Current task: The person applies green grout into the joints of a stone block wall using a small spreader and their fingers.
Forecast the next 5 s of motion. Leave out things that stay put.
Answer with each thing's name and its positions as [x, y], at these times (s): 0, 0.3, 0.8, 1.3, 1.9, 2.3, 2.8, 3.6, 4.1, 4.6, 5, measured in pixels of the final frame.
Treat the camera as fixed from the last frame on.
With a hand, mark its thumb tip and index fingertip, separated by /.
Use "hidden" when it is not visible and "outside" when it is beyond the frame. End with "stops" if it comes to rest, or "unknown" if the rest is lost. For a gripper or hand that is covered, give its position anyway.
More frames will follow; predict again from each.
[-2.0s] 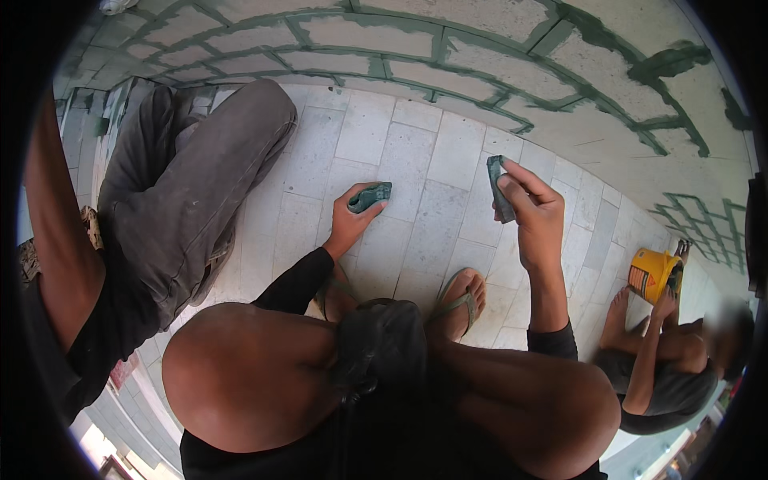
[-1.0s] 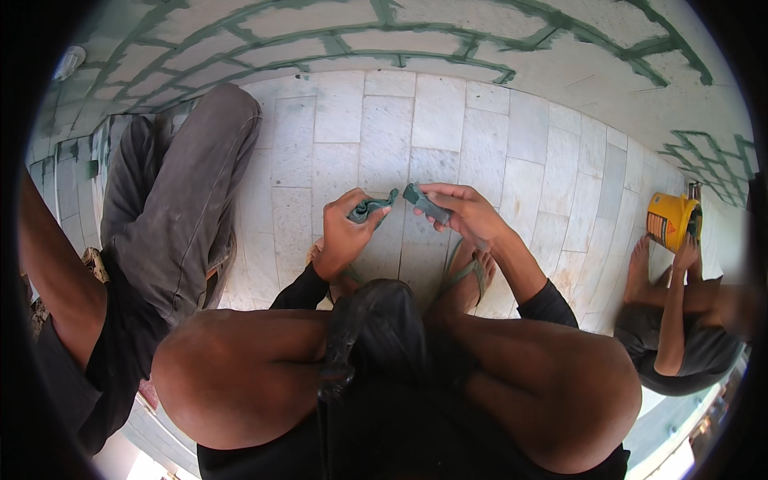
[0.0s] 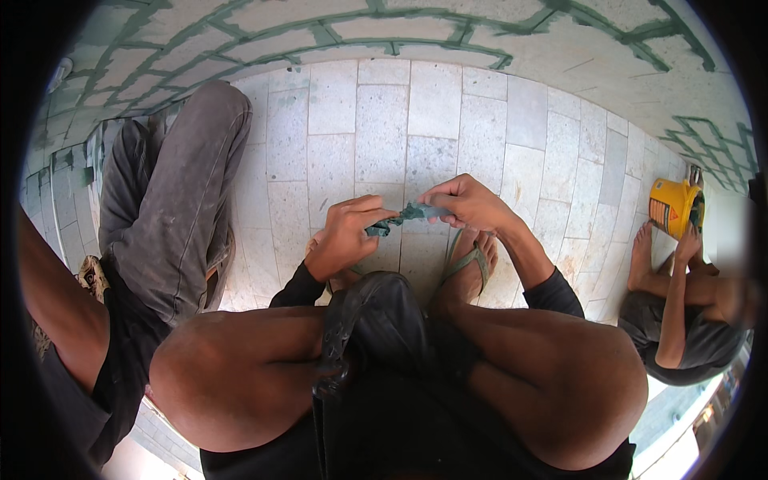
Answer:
small grey rubber spreader: [430, 210] [422, 216] [592, 56] hidden hidden hidden hidden hidden hidden hidden hidden
plastic pouch of green grout: [383, 224] [375, 216] [350, 193] [347, 194] [348, 194] [346, 194] [346, 193] [344, 193] [343, 194] [326, 202] [282, 192]
left hand: [372, 230]/[397, 212] [371, 218]/[384, 206] [356, 191]/[353, 175] stops
right hand: [428, 200]/[419, 206] [418, 206]/[406, 209] [604, 68]/[596, 32] unknown

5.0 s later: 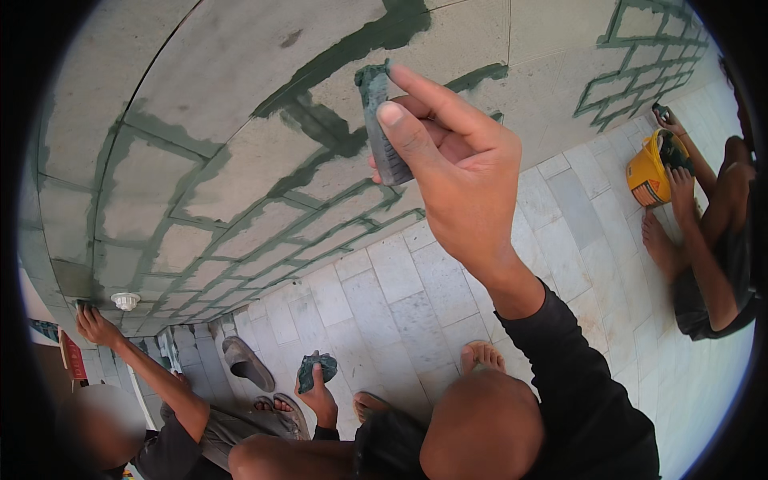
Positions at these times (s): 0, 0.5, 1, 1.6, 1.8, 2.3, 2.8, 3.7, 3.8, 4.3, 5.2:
small grey rubber spreader: [382, 125] [382, 187] [390, 101] [368, 93] [387, 80] [265, 132] [281, 119] [229, 182] [251, 163] [278, 159] [343, 115]
plastic pouch of green grout: [316, 371] [332, 324] [406, 320] [400, 321] [402, 320] [399, 321] [396, 322] [394, 323] [394, 323] [393, 323] [403, 319]
left hand: [316, 365]/[316, 359] [335, 322]/[334, 315] [410, 320]/[409, 311] [407, 320]/[406, 311] [407, 320]/[406, 310] [404, 320]/[406, 307] [406, 320]/[407, 310] [401, 322]/[406, 315] [403, 322]/[408, 314] stops
right hand: [388, 119]/[385, 74] [380, 190]/[360, 161] [389, 122]/[387, 78] [366, 97]/[362, 66] [385, 71]/[400, 48] [273, 142]/[277, 114] [292, 146]/[276, 120] [233, 178]/[233, 150] [254, 175]/[246, 139] [279, 165]/[272, 127] [342, 102]/[362, 75]

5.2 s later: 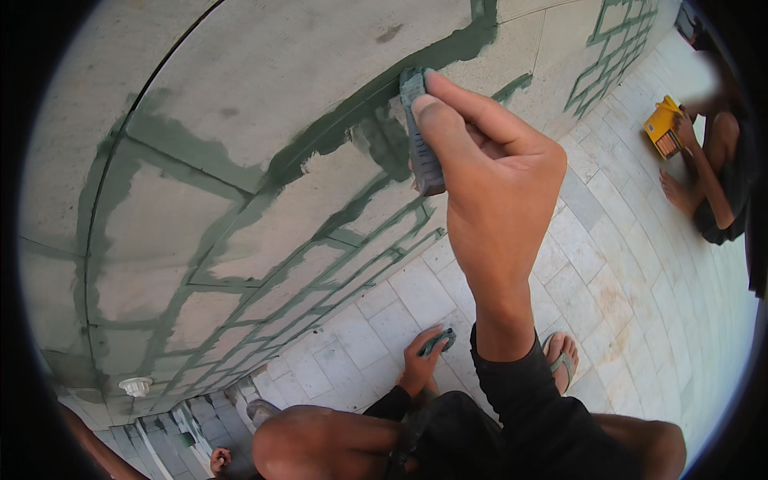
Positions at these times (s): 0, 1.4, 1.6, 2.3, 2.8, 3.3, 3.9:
small grey rubber spreader: [420, 130] [460, 283] [445, 294] [437, 302] [445, 284] [434, 308] [436, 308]
plastic pouch of green grout: [438, 342] [415, 324] [409, 321] [413, 335] [405, 336] [408, 342] [408, 342]
left hand: [443, 342]/[440, 334] [422, 323]/[418, 319] [415, 316]/[410, 313] [423, 332]/[420, 326] [415, 333]/[414, 323] [415, 338]/[416, 327] [418, 339]/[416, 326]
right hand: [426, 114]/[432, 87] [470, 289]/[452, 270] [460, 304]/[444, 288] [456, 299]/[433, 295] [458, 293]/[436, 285] [451, 308]/[430, 302] [447, 302]/[431, 300]

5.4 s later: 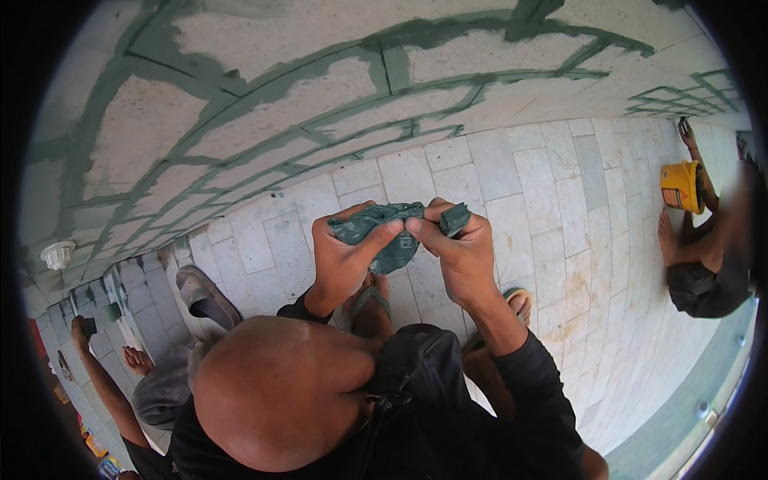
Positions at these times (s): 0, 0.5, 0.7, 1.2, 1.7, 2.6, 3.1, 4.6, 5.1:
small grey rubber spreader: [454, 221] [456, 222] [451, 205] [438, 218] [444, 219] [446, 179] [633, 116] hidden hidden
plastic pouch of green grout: [383, 234] [384, 235] [370, 223] [375, 228] [381, 230] [371, 219] [405, 230] [396, 226] [395, 224]
left hand: [395, 221]/[398, 219] [395, 221]/[395, 224] [379, 216]/[378, 213] [368, 225]/[390, 197] [369, 233]/[397, 205] [371, 218]/[383, 202] [410, 229]/[411, 218] [410, 230]/[403, 217] [409, 228]/[399, 218]
right hand: [408, 224]/[414, 229] [409, 225]/[413, 226] [427, 218]/[430, 206] [444, 214]/[436, 221] [442, 214]/[437, 218] [457, 178]/[438, 181] [667, 131]/[632, 84] unknown

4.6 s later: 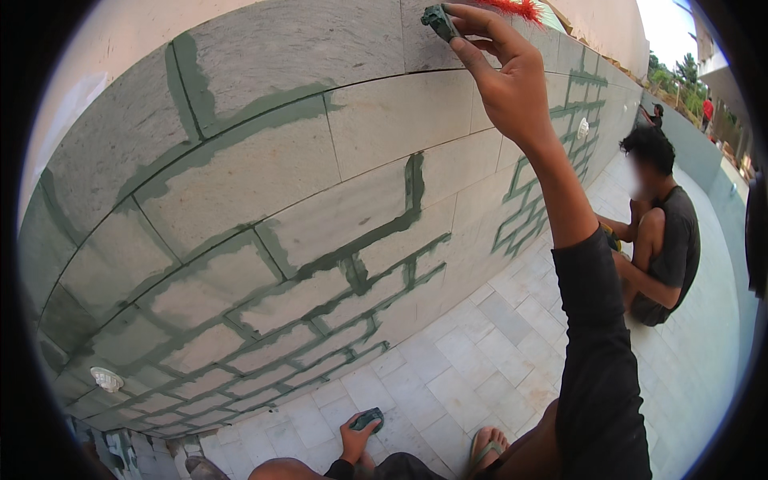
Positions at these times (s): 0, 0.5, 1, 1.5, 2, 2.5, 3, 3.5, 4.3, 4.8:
small grey rubber spreader: [444, 25] [437, 6] [423, 4] outside outside [421, 9] [414, 49] [433, 70] [442, 50] [431, 87]
right hand: [454, 42]/[446, 7] [442, 12]/outside [434, 13]/outside outside/[453, 3] outside/[452, 4] [418, 5]/[419, 3] [415, 63]/[407, 40] [433, 78]/[426, 49] [433, 54]/[427, 37] [430, 81]/[419, 63]

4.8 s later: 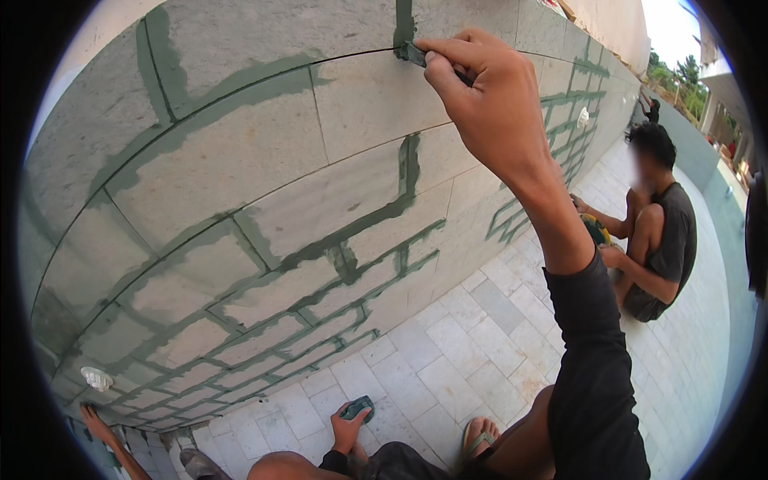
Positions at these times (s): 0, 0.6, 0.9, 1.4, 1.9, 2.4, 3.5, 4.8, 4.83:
small grey rubber spreader: [432, 62] [433, 74] [414, 72] [430, 82] [377, 310] [381, 322] [345, 368] [359, 377] [359, 377]
plastic pouch of green grout: [358, 409] [358, 409] [359, 409] [362, 408] [377, 407] [377, 402] [289, 394] [313, 409] [313, 409]
left hand: [368, 409]/[362, 405] [370, 409]/[363, 405] [370, 409]/[363, 405] [372, 410]/[365, 403] [380, 413]/[376, 404] [382, 406]/[374, 402] [300, 390]/[294, 378] [316, 416]/[312, 384] [316, 415]/[312, 384]
right hand: [431, 55]/[419, 36] [434, 75]/[432, 42] [416, 78]/[415, 48] [430, 96]/[428, 73] [386, 308]/[372, 295] [387, 322]/[380, 315] [338, 357]/[326, 364] [350, 364]/[348, 386] [350, 365]/[349, 386]

